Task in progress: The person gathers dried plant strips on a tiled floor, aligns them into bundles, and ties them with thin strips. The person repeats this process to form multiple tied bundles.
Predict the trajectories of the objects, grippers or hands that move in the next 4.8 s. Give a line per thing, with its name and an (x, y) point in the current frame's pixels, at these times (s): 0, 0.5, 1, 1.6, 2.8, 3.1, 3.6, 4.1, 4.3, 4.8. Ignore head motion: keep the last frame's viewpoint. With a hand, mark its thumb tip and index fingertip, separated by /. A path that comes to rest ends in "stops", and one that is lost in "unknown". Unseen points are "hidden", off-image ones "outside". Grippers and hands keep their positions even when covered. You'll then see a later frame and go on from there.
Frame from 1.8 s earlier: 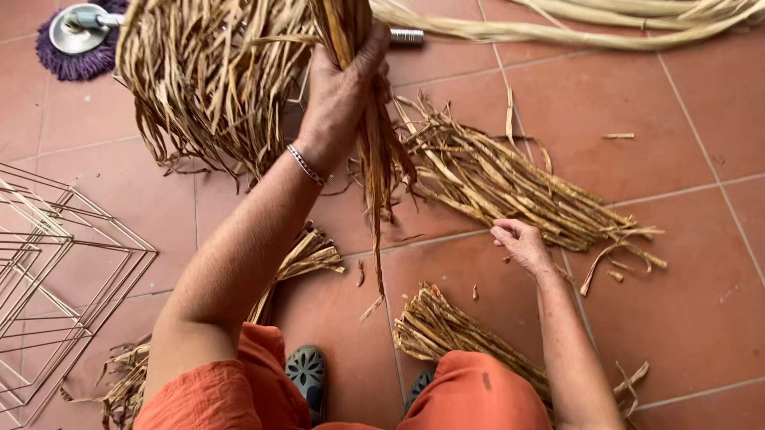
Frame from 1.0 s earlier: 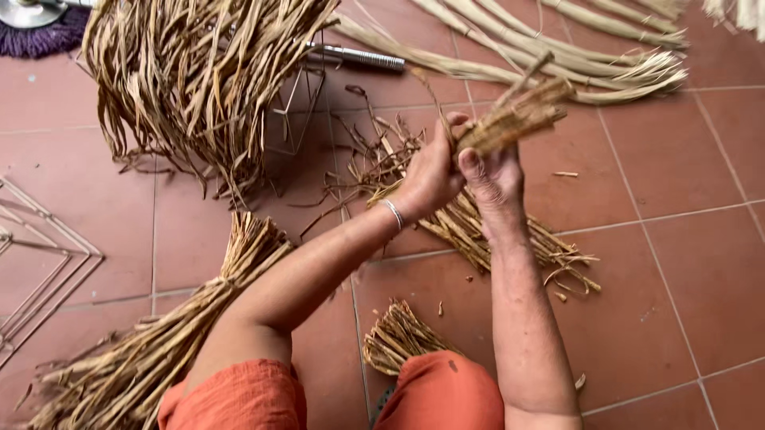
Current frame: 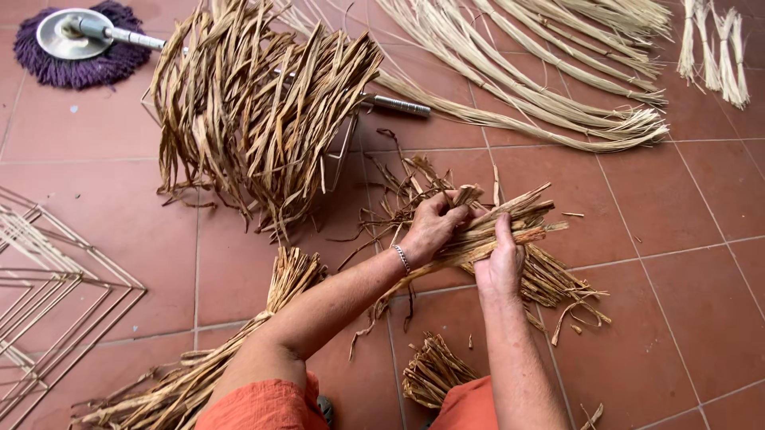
bunch of dried brown plant strips: (472, 239) (462, 226) (462, 232) (465, 243) (464, 248) (464, 245) stops
left hand: (465, 207)/(469, 198) (468, 196)/(474, 185) (463, 191)/(473, 181) (467, 222)/(474, 213) (469, 241)/(473, 231) (462, 223)/(467, 224) (469, 247)/(474, 240) (465, 235)/(466, 235) (466, 235)/(466, 235) (467, 233)/(465, 226)
right hand: (507, 214)/(493, 206) (465, 219)/(469, 208) (457, 221)/(467, 204) (480, 218)/(487, 211) (502, 219)/(484, 207) (501, 215)/(490, 204) (510, 217)/(495, 194) (514, 212)/(504, 200) (505, 213)/(505, 211) (491, 216)/(495, 215)

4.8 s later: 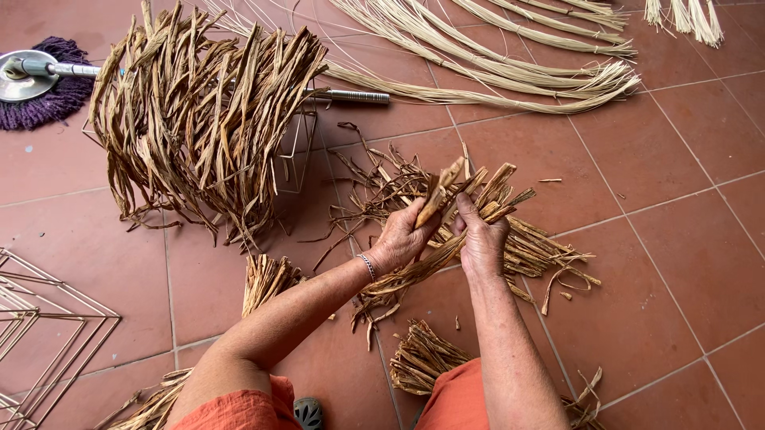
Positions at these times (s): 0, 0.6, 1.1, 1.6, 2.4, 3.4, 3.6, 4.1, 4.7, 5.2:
bunch of dried brown plant strips: (440, 227) (429, 229) (436, 232) (431, 231) (426, 230) (426, 234) (422, 231) (420, 231) (425, 241) (395, 175)
left hand: (440, 219)/(438, 212) (446, 223)/(449, 212) (446, 242)/(450, 228) (445, 234)/(448, 222) (441, 225)/(444, 222) (444, 228)/(448, 218) (440, 219)/(446, 214) (441, 227)/(441, 223) (448, 243)/(446, 235) (421, 171)/(420, 174)
right hand: (461, 198)/(465, 196) (466, 194)/(446, 189) (491, 187)/(460, 170) (479, 192)/(470, 182) (468, 194)/(446, 183) (480, 194)/(470, 185) (492, 192)/(480, 187) (453, 199)/(457, 205) (450, 204)/(445, 191) (484, 207)/(482, 210)

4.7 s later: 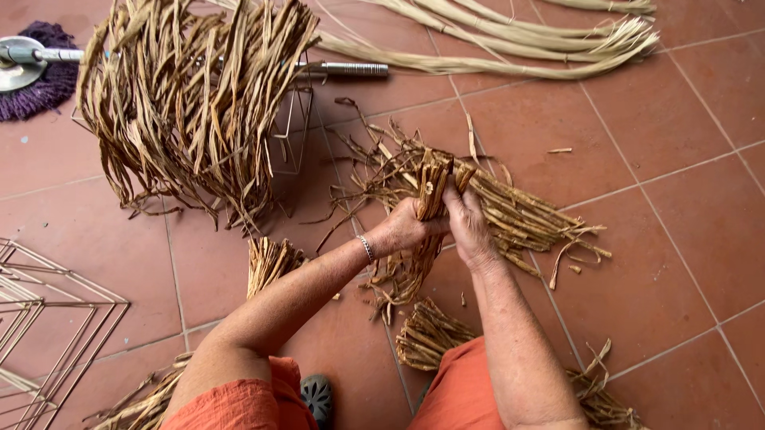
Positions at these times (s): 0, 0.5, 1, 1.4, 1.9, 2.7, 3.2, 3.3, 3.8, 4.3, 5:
bunch of dried brown plant strips: (428, 221) (391, 153) (391, 142) (395, 143) (389, 120) (394, 123) (378, 151) (369, 149) (384, 182) (399, 193) (400, 193)
small handful of dried strips: hidden hidden hidden hidden hidden (473, 231) (496, 150) (518, 121) (484, 159) (470, 176) (465, 174)
left hand: (452, 223)/(451, 215) (419, 147)/(419, 150) (427, 149)/(422, 131) (425, 149)/(417, 145) (415, 104)/(406, 108) (428, 125)/(420, 135) (415, 147)/(403, 147) (407, 143)/(394, 144) (420, 163)/(414, 161) (426, 170)/(424, 173) (423, 173)/(428, 168)
right hand: (453, 182)/(449, 168) (492, 183)/(490, 187) (430, 206)/(426, 217) (429, 194)/(425, 202) (436, 204)/(434, 211) (471, 218)/(469, 230) (488, 150)/(476, 148) (524, 121)/(495, 115) (475, 149)/(473, 151) (443, 173)/(450, 161) (435, 176)/(437, 165)

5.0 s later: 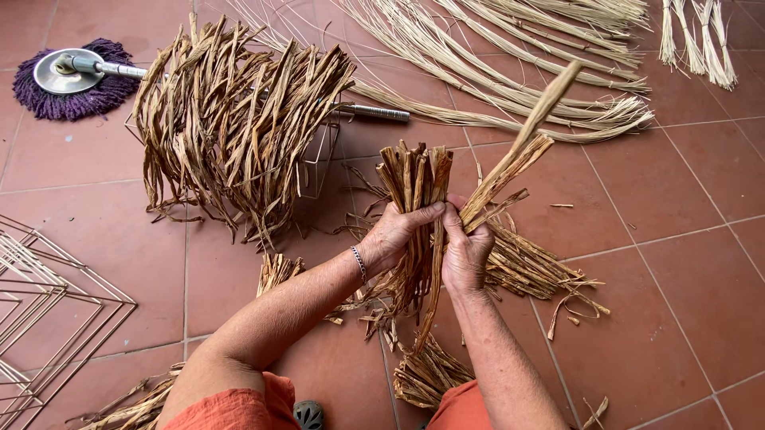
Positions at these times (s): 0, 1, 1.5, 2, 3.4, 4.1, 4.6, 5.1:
bunch of dried brown plant strips: (414, 221) (391, 208) (393, 204) (409, 223) (335, 131) (327, 135) (323, 149) (403, 220)
small handful of dried strips: (476, 209) (427, 200) (459, 214) (440, 229) hidden hidden hidden hidden
single dried brown strip: hidden hidden hidden hidden (435, 264) (438, 264) (430, 229) (429, 218)
left hand: (438, 205)/(442, 201) (413, 170)/(412, 174) (412, 172)/(412, 171) (440, 215)/(438, 200) (360, 105)/(364, 117) (346, 112)/(342, 107) (356, 137)/(354, 127) (429, 224)/(432, 212)
right hand: (448, 208)/(451, 199) (422, 227)/(417, 217) (447, 219)/(427, 214) (431, 232)/(435, 227) (398, 295)/(397, 280) (425, 259)/(422, 256) (425, 226)/(422, 228) (441, 222)/(440, 203)

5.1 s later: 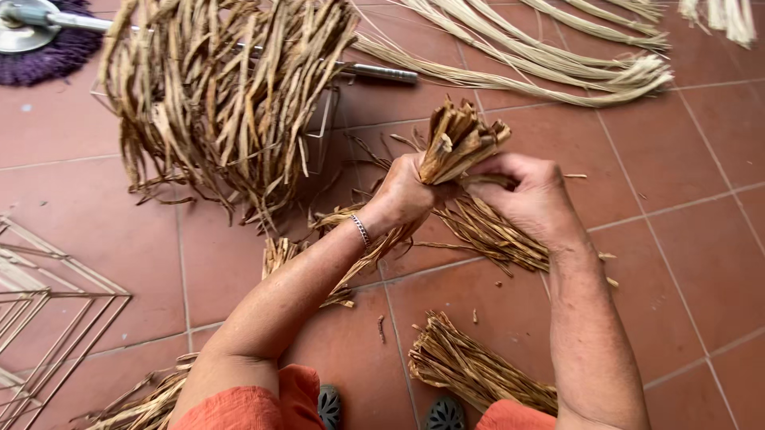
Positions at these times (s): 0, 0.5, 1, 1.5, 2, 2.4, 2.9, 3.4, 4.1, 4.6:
bunch of dried brown plant strips: (424, 185) (438, 200) (450, 203) (465, 175) (476, 186) (533, 330) (511, 333) (531, 332) stops
single dried brown strip: (460, 185) (499, 179) (512, 183) hidden hidden hidden hidden hidden hidden hidden
left hand: (457, 190)/(460, 176) (481, 195)/(482, 181) (490, 207)/(497, 189) (499, 178)/(499, 172) (458, 158)/(475, 160) (491, 304)/(494, 319) (451, 337)/(450, 346) (461, 374)/(456, 364) (389, 340)/(390, 328) (427, 306)/(418, 290)
right hand: (473, 188)/(472, 167) (513, 170)/(516, 168) (519, 173)/(525, 171) (406, 229)/(437, 175) (577, 247)/(589, 240) (616, 381)/(623, 374) (504, 401)/(514, 344) (461, 365)/(468, 319) (447, 372)/(461, 313) (439, 370)/(454, 313)

